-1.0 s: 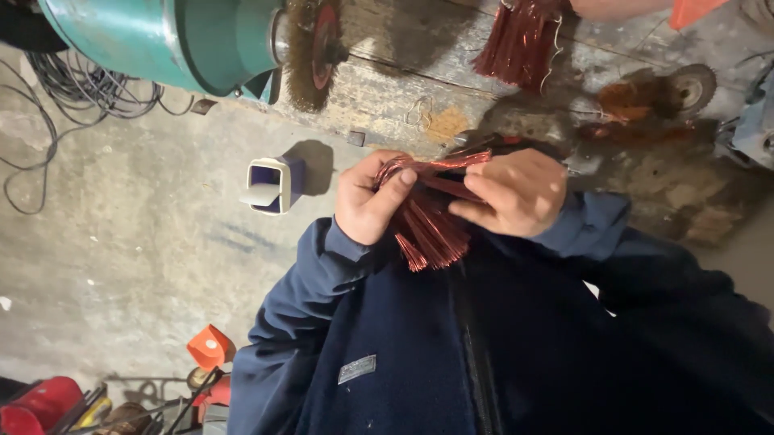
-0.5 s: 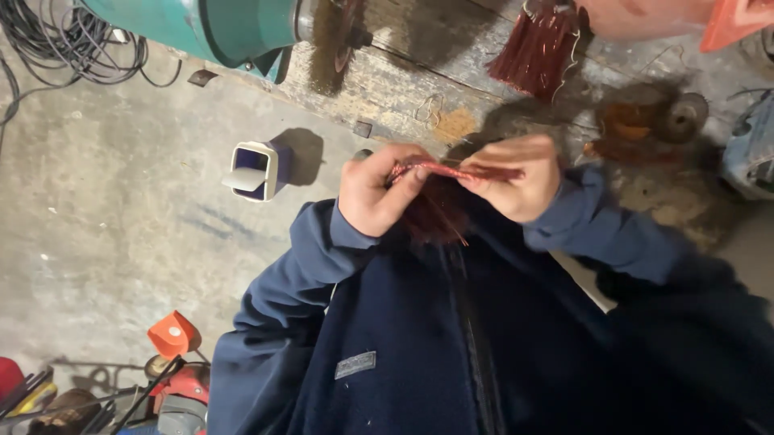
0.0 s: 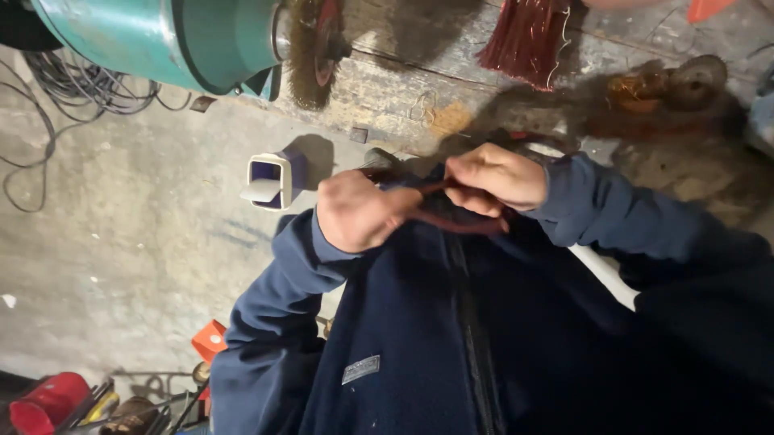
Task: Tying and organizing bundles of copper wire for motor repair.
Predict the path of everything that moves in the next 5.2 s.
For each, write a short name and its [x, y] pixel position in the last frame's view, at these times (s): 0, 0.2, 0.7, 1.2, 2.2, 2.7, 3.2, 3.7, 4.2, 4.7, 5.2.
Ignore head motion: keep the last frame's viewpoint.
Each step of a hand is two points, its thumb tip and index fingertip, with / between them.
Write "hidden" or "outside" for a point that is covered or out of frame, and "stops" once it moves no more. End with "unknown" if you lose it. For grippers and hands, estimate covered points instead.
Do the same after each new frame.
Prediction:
copper wire bundle with twisted strands: [433, 203] [405, 198] [415, 202] [411, 206] [403, 185] [403, 190] [406, 193] [402, 190] [399, 180] [403, 184] [417, 175]
left hand: [403, 205]/[412, 193] [380, 173]/[383, 165] [398, 182]/[400, 170] [393, 183]/[395, 172] [378, 153]/[379, 142] [392, 167]/[397, 155] [398, 168]/[402, 158] [384, 163]/[388, 151] [367, 145]/[373, 136] [377, 150]/[383, 143] [390, 168]/[388, 159]
right hand: [454, 172]/[465, 207] [473, 182]/[469, 141] [443, 186]/[461, 174] [475, 203]/[466, 165] [432, 170]/[413, 164] [411, 201]/[386, 178] [418, 199]/[393, 183] [425, 204]/[407, 186] [431, 186]/[433, 157] [442, 183]/[421, 180] [441, 177]/[435, 161]

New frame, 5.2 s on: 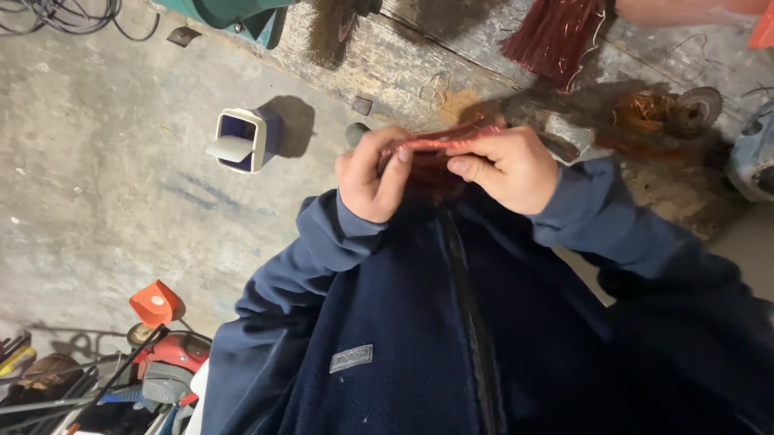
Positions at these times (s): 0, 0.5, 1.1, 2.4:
copper wire bundle with twisted strands: [431, 157] [431, 191] [448, 162] [461, 159]
left hand: [405, 145]/[404, 134] [432, 202]/[440, 196] [419, 154]/[420, 138] [422, 155]/[424, 137]
right hand: [454, 163]/[450, 145] [478, 195]/[479, 216] [460, 193]/[481, 173] [498, 188]/[483, 189]

